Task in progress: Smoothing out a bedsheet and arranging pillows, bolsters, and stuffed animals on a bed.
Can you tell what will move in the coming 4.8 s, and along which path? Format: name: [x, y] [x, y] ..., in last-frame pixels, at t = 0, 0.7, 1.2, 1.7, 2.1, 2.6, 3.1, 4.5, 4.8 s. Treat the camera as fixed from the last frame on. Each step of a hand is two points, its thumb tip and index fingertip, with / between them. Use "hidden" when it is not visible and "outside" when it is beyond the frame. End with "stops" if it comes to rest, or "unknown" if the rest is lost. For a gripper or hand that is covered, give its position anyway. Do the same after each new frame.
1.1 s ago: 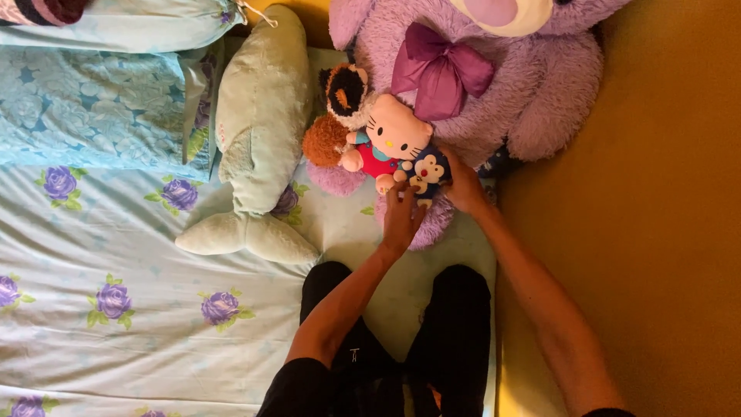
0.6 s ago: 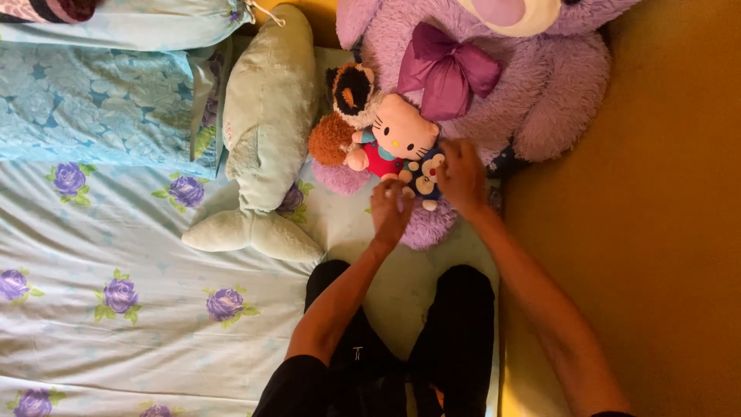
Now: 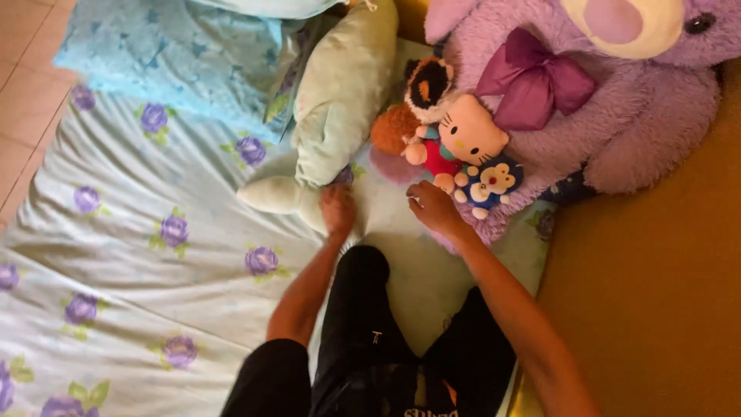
pale green whale plush: [339, 116] [307, 114] [304, 103] [295, 94] [306, 91] [308, 102] [303, 104] [308, 94] [331, 92]
left hand: [346, 197]/[348, 191] [308, 200]/[298, 186] [310, 204]/[289, 192] [310, 154]/[285, 142] [309, 144]/[304, 135] [317, 205]/[289, 177] [305, 212]/[290, 179] [301, 131]/[282, 121] [313, 94]/[294, 89]
right hand: [411, 201]/[408, 197] [319, 169]/[311, 147] [325, 134]/[316, 122] [316, 127]/[297, 108] [336, 134]/[318, 107] [330, 157]/[323, 134] [313, 198]/[314, 189] [336, 107]/[337, 93] [369, 71]/[400, 65]

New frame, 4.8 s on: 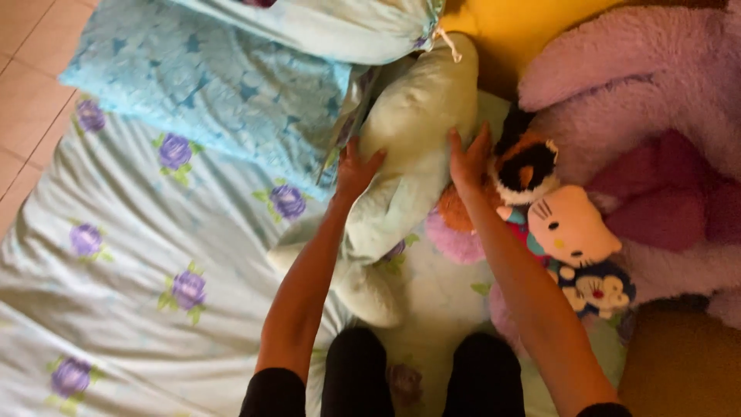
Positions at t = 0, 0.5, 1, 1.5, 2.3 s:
pale green whale plush: [411, 156] [394, 149] [376, 194] [460, 184] [403, 300]
left hand: [384, 152]/[357, 139] [373, 134]/[352, 137] [295, 162]/[317, 169] [460, 288]/[394, 175] [269, 352]/[264, 216]
right hand: [451, 129]/[484, 123] [412, 122]/[450, 118] [436, 169]/[457, 160] [463, 176]/[456, 176] [460, 330]/[469, 254]

